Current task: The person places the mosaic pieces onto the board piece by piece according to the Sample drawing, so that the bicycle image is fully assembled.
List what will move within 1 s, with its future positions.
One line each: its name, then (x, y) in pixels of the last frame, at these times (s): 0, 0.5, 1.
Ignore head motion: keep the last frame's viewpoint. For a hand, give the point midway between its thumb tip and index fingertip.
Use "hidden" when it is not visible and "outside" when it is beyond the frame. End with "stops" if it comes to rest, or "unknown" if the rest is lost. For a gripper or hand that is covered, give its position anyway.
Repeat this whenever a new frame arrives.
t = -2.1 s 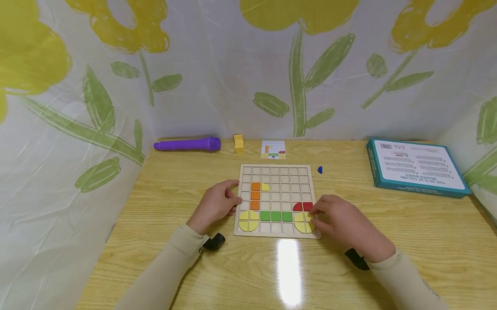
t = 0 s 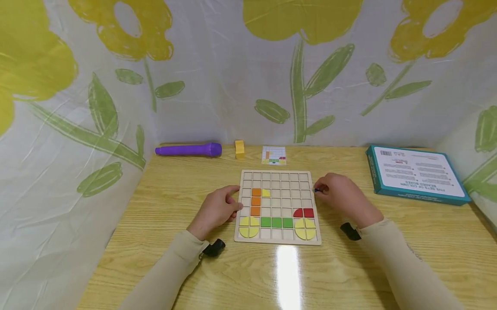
small blue mosaic piece: (317, 189) (293, 216) (278, 230)
right hand: (308, 192) (284, 218) (270, 229)

